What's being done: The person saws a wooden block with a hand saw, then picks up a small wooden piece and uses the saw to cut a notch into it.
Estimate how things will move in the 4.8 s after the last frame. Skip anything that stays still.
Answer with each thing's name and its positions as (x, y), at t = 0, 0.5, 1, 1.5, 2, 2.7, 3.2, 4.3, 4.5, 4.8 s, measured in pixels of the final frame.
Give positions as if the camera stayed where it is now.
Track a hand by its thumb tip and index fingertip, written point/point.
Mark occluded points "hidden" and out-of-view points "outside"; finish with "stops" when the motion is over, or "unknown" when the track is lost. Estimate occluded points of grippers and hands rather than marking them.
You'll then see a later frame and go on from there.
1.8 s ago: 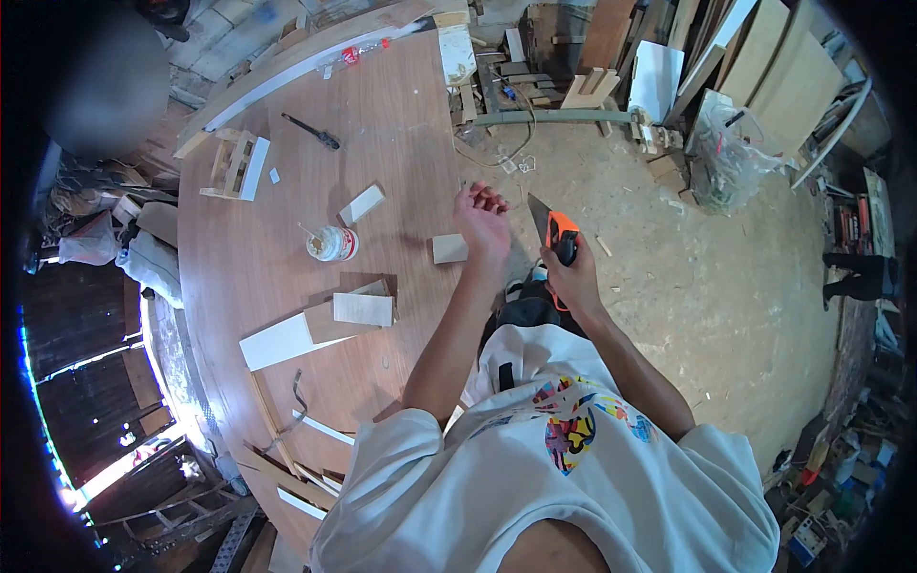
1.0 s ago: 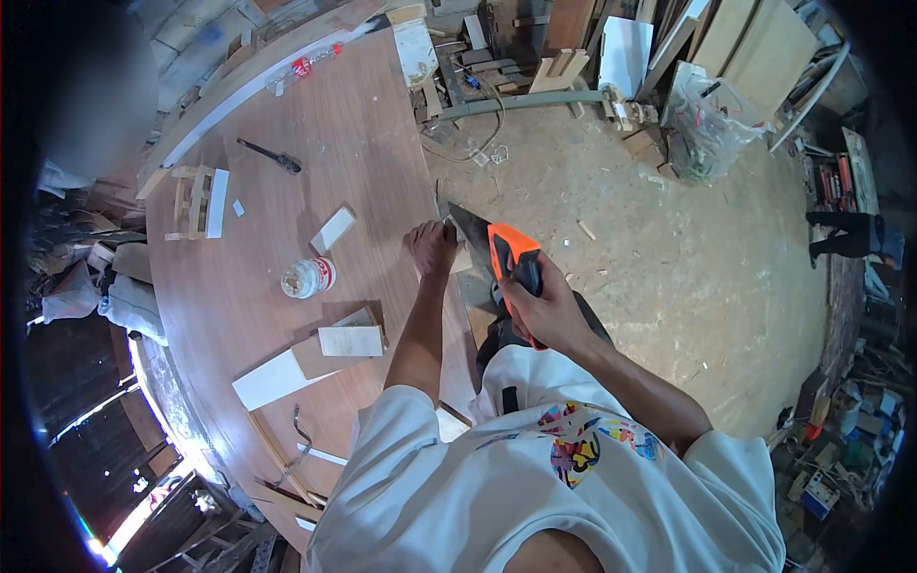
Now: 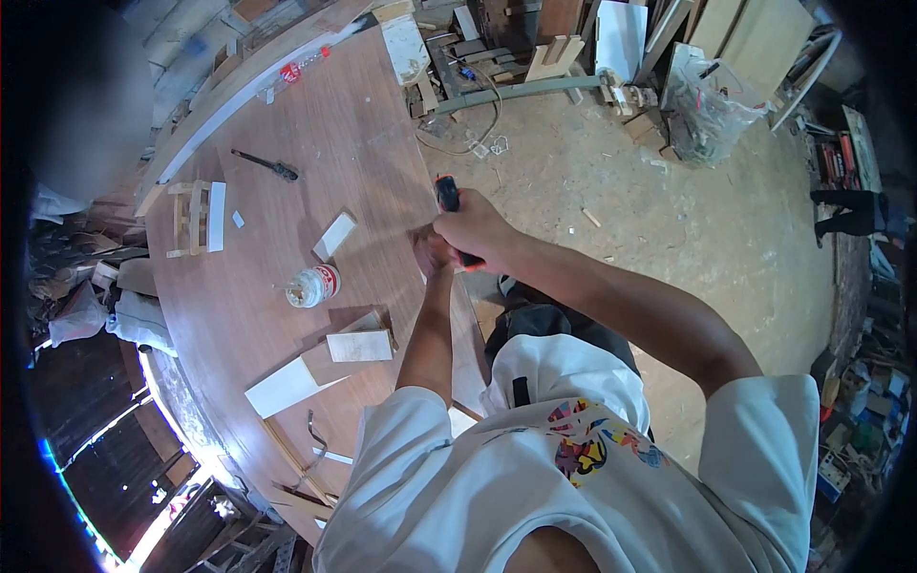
hand saw with orange and black handle: (447, 198) (448, 193) (454, 191) (464, 207) (459, 196) (457, 201) (450, 196) (459, 170) (456, 193) (462, 192)
right hand: (438, 223)/(442, 222) (437, 218)/(442, 214) (448, 216)/(447, 214) (454, 233)/(456, 227) (451, 217)/(453, 214) (449, 220)/(451, 219) (445, 218)/(446, 210) (450, 199)/(452, 201) (448, 213)/(449, 216) (454, 212)/(455, 211)

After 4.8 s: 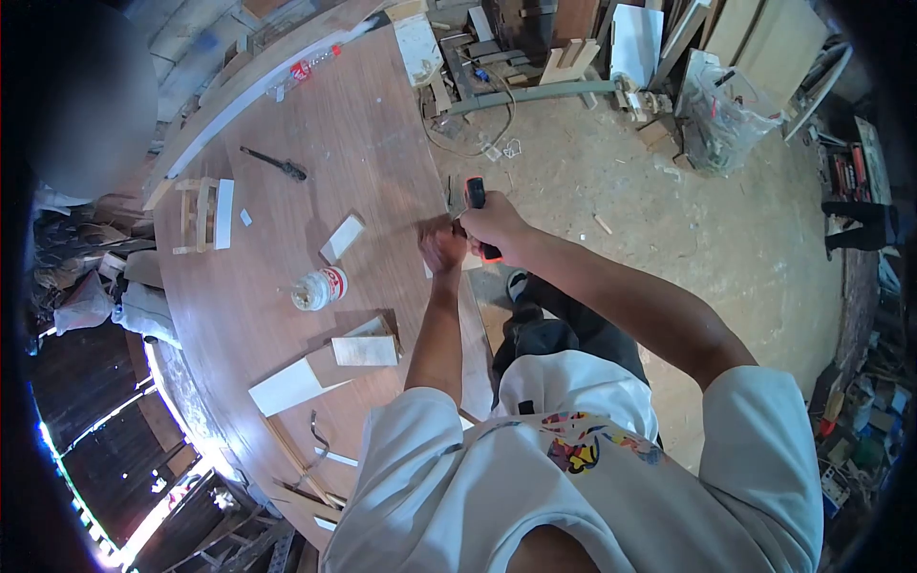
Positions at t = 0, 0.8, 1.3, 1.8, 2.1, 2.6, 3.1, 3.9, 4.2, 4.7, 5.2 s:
hand saw with orange and black handle: (473, 201) (478, 209) (471, 220) (476, 216) (463, 196) (479, 206) (487, 248) (480, 235) (474, 227) (478, 261) (473, 231)
small wooden block: (461, 264) (462, 263) (470, 258) (468, 252) (465, 251) (461, 242) (459, 233) (453, 229) stops
left hand: (456, 222)/(453, 228) (456, 223)/(454, 229) (466, 248)/(455, 236) (478, 265)/(462, 226) (473, 263)/(460, 222) (472, 259)/(459, 222) (463, 229)/(455, 215) (440, 199)/(435, 199) stops
right hand: (464, 221)/(465, 219) (467, 224)/(469, 224) (451, 191)/(454, 198) (458, 190)/(460, 198) (459, 211)/(462, 216) (481, 244)/(485, 241) (488, 310)/(491, 302) (483, 300)/(487, 292) (477, 291)/(481, 283) (481, 333)/(482, 319) (480, 302)/(481, 290)

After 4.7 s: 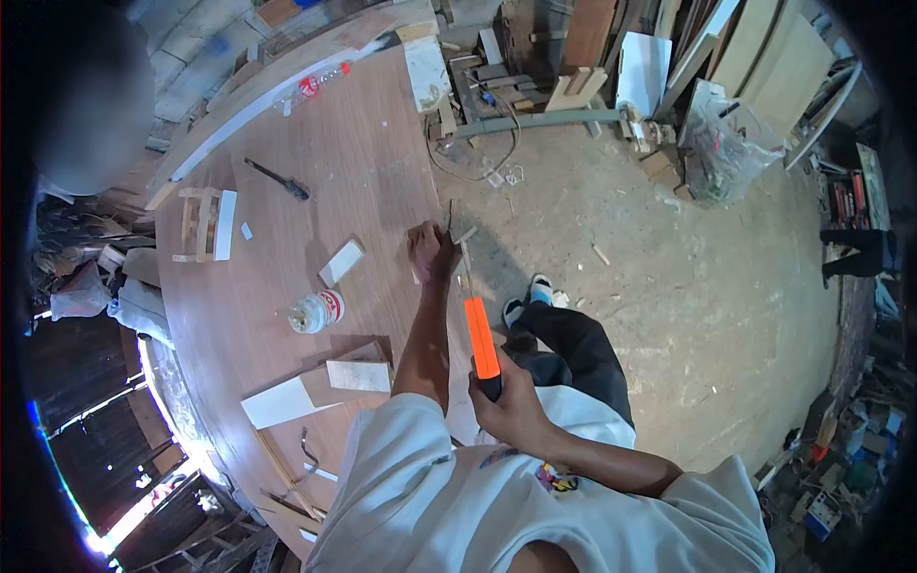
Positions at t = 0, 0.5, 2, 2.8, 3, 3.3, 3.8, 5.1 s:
hand saw with orange and black handle: (474, 304) (471, 271) (477, 271) (475, 278) (478, 271) (471, 252) (480, 285) (483, 271)
right hand: (474, 374)/(476, 361) (475, 342)/(476, 330) (475, 341)/(478, 330) (474, 344)/(479, 333) (473, 334)/(479, 327) (471, 315)/(474, 304) (475, 354)/(483, 350) (480, 338)/(486, 330)

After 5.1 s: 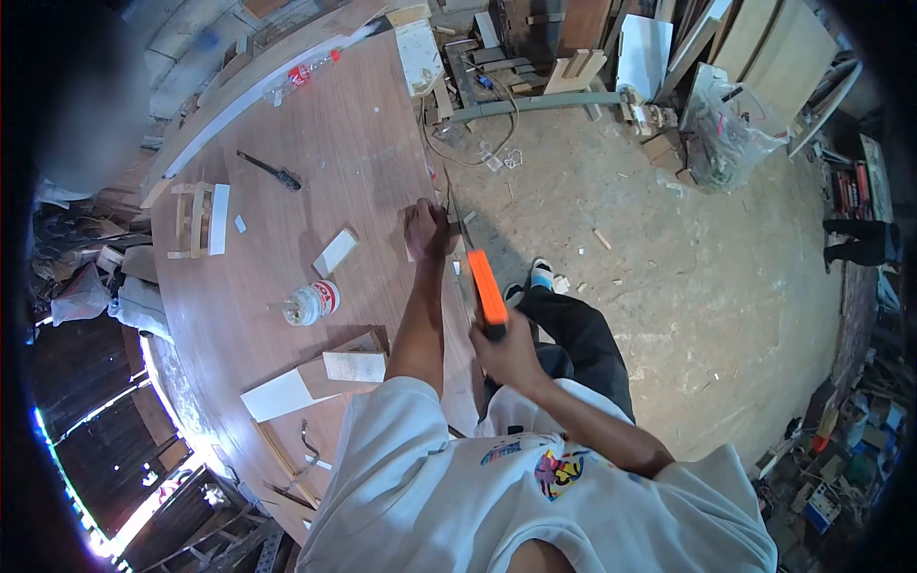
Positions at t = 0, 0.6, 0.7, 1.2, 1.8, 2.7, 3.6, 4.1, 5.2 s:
hand saw with orange and black handle: (477, 259) (479, 270) (470, 266) (508, 282) (481, 258) (473, 238) (456, 193) (464, 207) (445, 182)
right hand: (475, 328)/(481, 320) (479, 348)/(487, 344) (474, 345)/(482, 339) (511, 369)/(518, 361) (484, 336)/(488, 328) (475, 290)/(481, 287) (429, 165)/(432, 168) (463, 234)/(468, 231) (436, 207)/(438, 212)

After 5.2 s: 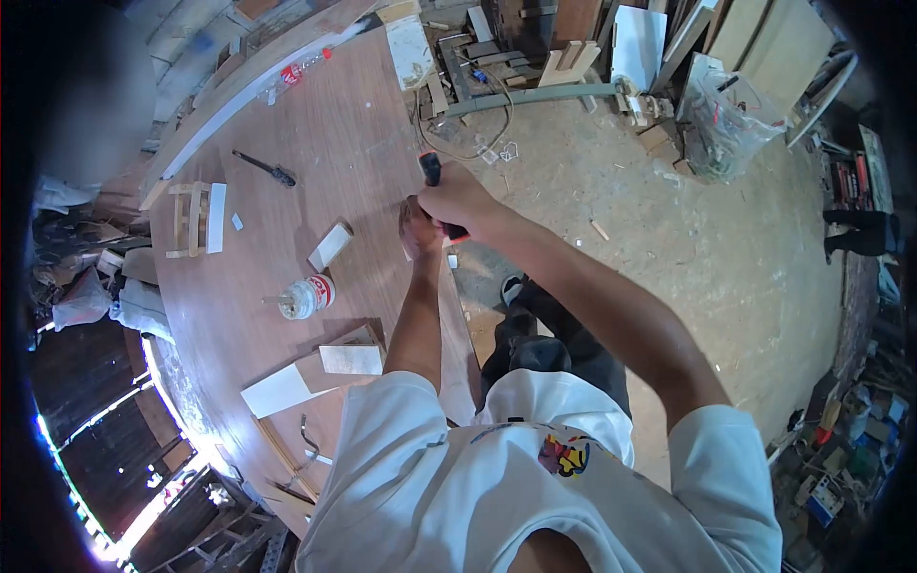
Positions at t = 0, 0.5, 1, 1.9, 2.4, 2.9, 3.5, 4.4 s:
hand saw with orange and black handle: (431, 172) (432, 195) (432, 168) (441, 171) (433, 182) (444, 189) (463, 215) (501, 253)
right hand: (423, 197)/(426, 201) (402, 171)/(405, 171) (426, 189)/(427, 188) (440, 193)/(438, 196) (427, 199)/(431, 203) (440, 213)/(445, 207) (459, 274)/(465, 274) (498, 310)/(504, 315)

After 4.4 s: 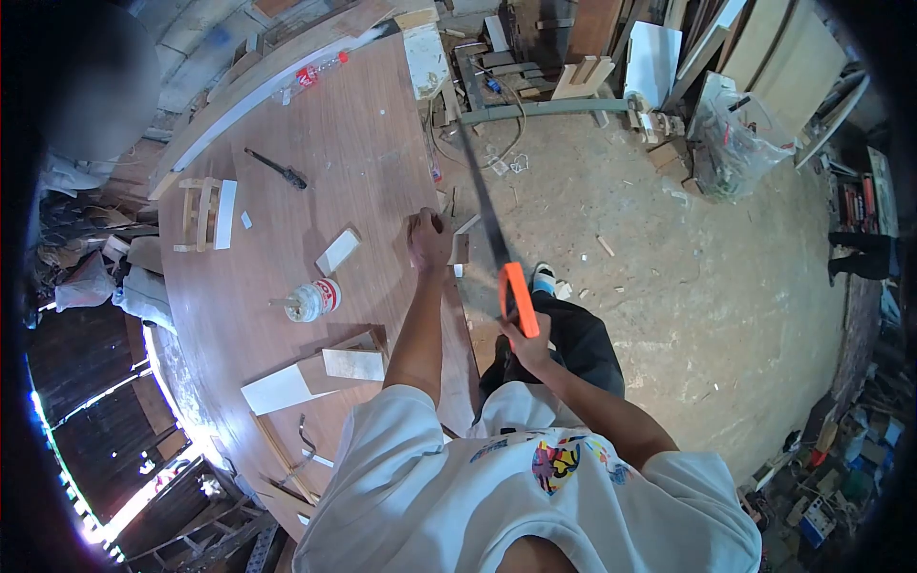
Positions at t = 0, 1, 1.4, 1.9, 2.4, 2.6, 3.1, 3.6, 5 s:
hand saw with orange and black handle: (507, 268) (559, 293) (540, 289) (509, 260) (480, 272) (476, 272) (454, 283) (454, 286) (487, 282)
right hand: (501, 324)/(507, 329) (561, 322)/(566, 325) (525, 312)/(535, 303) (510, 330)/(521, 319) (486, 348)/(494, 334) (480, 353)/(486, 335) (451, 374)/(457, 338) (441, 381)/(449, 339) (493, 348)/(504, 335)

